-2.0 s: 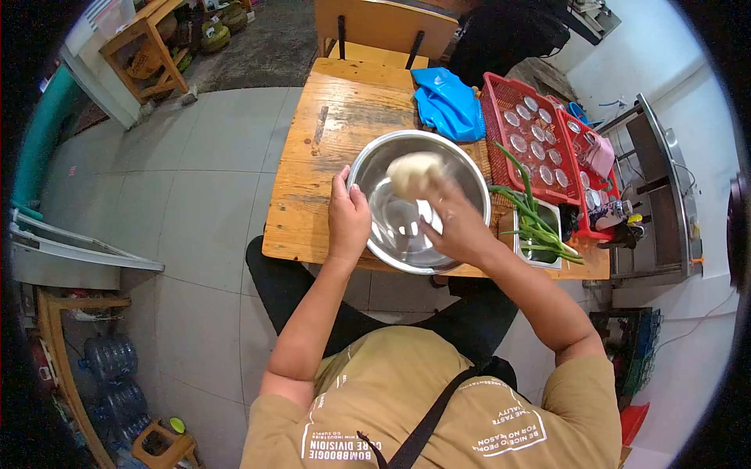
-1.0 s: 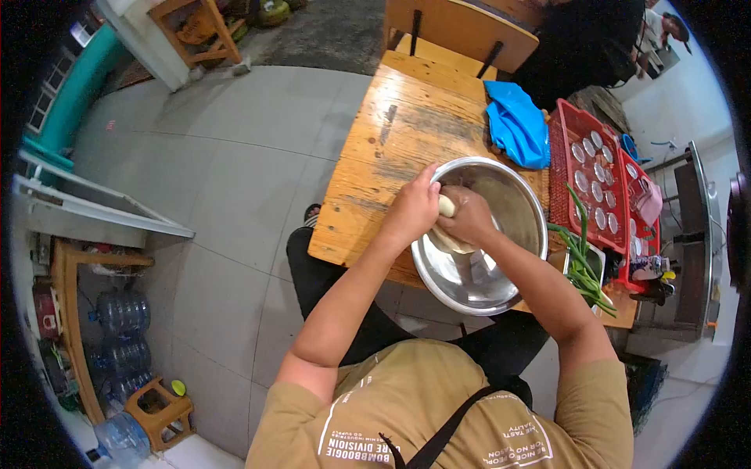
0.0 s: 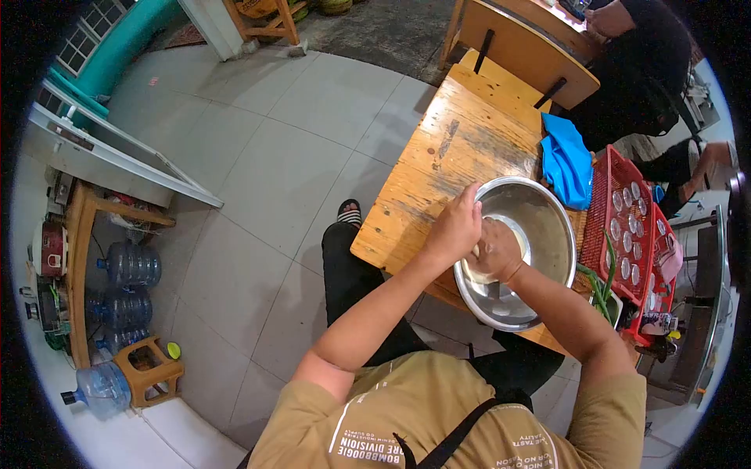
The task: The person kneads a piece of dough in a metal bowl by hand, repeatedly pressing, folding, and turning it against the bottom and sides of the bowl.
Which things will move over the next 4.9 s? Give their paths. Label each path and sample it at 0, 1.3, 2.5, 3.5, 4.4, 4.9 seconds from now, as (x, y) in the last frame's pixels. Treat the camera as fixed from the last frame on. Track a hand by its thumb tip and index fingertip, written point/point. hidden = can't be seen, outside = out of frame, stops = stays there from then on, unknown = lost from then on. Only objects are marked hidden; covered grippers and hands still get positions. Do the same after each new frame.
pale dough ball: (483, 260) (527, 223) (501, 252) (497, 278) (501, 257) (542, 262)
stainless steel mixing bowl: (514, 253) (516, 263) (513, 250) (519, 270) stops
left hand: (478, 201)/(475, 180) (479, 205)/(479, 183) (481, 216)/(497, 183) (482, 229)/(497, 193) (481, 229)/(495, 193) (483, 226)/(491, 191)
right hand: (463, 242)/(469, 232) (527, 216)/(533, 207) (464, 259)/(473, 254) (506, 271)/(510, 241) (476, 235)/(482, 232) (565, 208)/(543, 217)

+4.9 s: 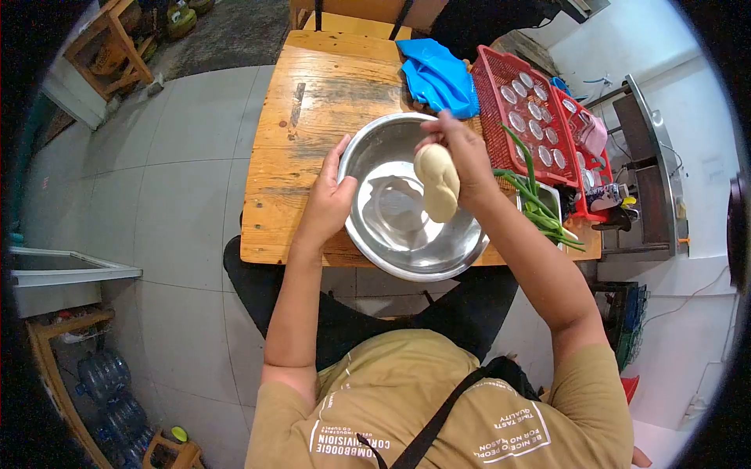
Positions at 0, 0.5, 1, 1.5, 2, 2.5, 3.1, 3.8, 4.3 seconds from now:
pale dough ball: (437, 182) (405, 207) (401, 213) (401, 201) (387, 201) (493, 112) (388, 220) (480, 135) (398, 175)
left hand: (351, 173)/(348, 134) (351, 178)/(351, 137) (351, 174)/(349, 132) (351, 173)/(349, 134) (351, 173)/(343, 136) (348, 176)/(336, 140) (345, 175)/(334, 143) (345, 194)/(328, 158) (350, 205)/(328, 167)
right hand: (437, 115)/(417, 134) (409, 164)/(410, 153) (371, 199)/(375, 178) (355, 174)/(362, 171) (393, 217)/(382, 173) (525, 94)/(495, 78) (388, 227)/(384, 173) (452, 156)/(498, 104) (385, 191)/(405, 148)

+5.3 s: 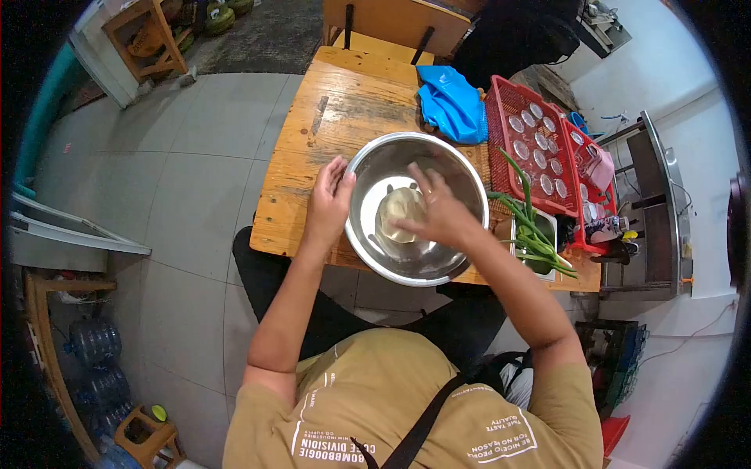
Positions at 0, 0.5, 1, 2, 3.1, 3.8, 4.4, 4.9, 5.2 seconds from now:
pale dough ball: (401, 216) (410, 192) (402, 225) (418, 218) (386, 221) (391, 229) (396, 221) (393, 212) (404, 215)
stainless steel mixing bowl: (415, 209) (417, 210) (412, 215) (418, 214) (410, 209) (418, 218) (420, 212) (428, 201) (429, 200)
left hand: (351, 168)/(341, 154) (404, 134)/(393, 128) (407, 135)/(395, 134) (403, 138)/(392, 134) (414, 151)/(436, 142) (412, 154)/(432, 143) (404, 149)/(420, 135) (383, 146)/(385, 122) (381, 150)/(387, 130)
right hand: (403, 207)/(419, 172) (406, 177)/(414, 165) (439, 206)/(441, 185) (412, 249)/(413, 208) (362, 206)/(363, 193) (401, 183)/(410, 182) (386, 171)/(386, 169) (401, 232)/(400, 221) (413, 192)/(424, 160)

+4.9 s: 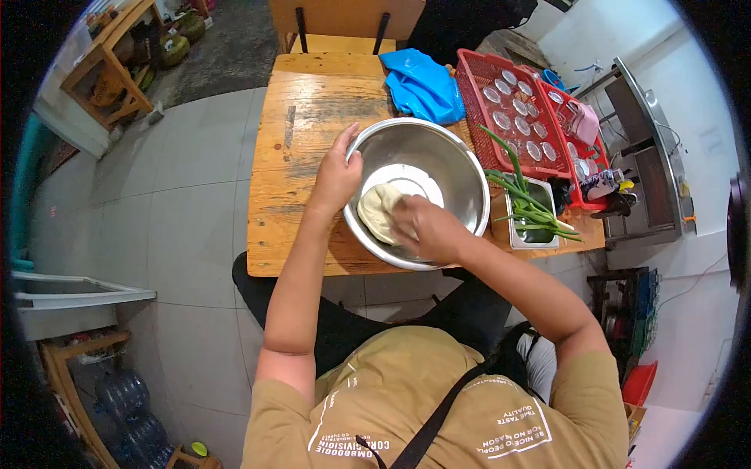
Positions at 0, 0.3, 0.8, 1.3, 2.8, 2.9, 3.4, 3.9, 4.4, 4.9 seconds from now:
pale dough ball: (383, 212) (394, 212) (397, 227) (421, 197) (402, 203) (395, 211) (385, 211) (409, 217) (397, 209) (387, 203)
left hand: (358, 147)/(356, 122) (357, 151)/(360, 129) (359, 151)/(360, 128) (356, 157)/(356, 132) (352, 164)/(348, 140) stops
right hand: (395, 231)/(392, 220) (399, 188)/(404, 152) (393, 221)/(403, 180) (420, 179)/(438, 163) (436, 221)/(443, 197) (430, 184)/(444, 147) (381, 214)/(389, 182) (421, 213)/(415, 192) (377, 236)/(377, 221) (369, 164)/(375, 163)

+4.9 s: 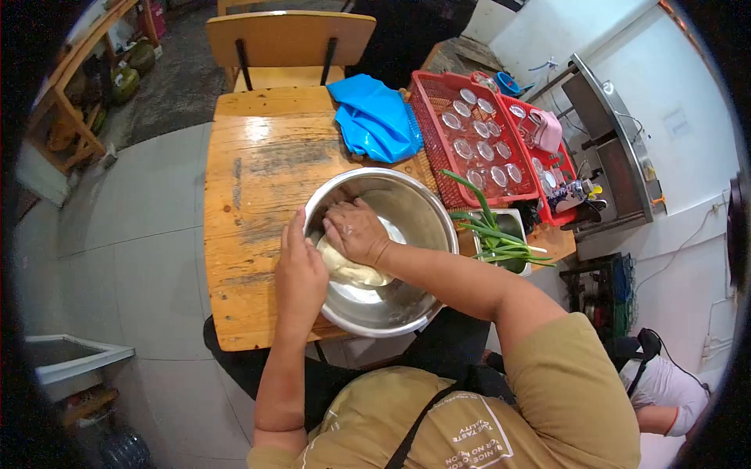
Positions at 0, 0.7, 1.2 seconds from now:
pale dough ball: (350, 263) (360, 284) (352, 273)
right hand: (326, 223)/(332, 219) (327, 278)/(328, 262) (311, 248)/(323, 242)

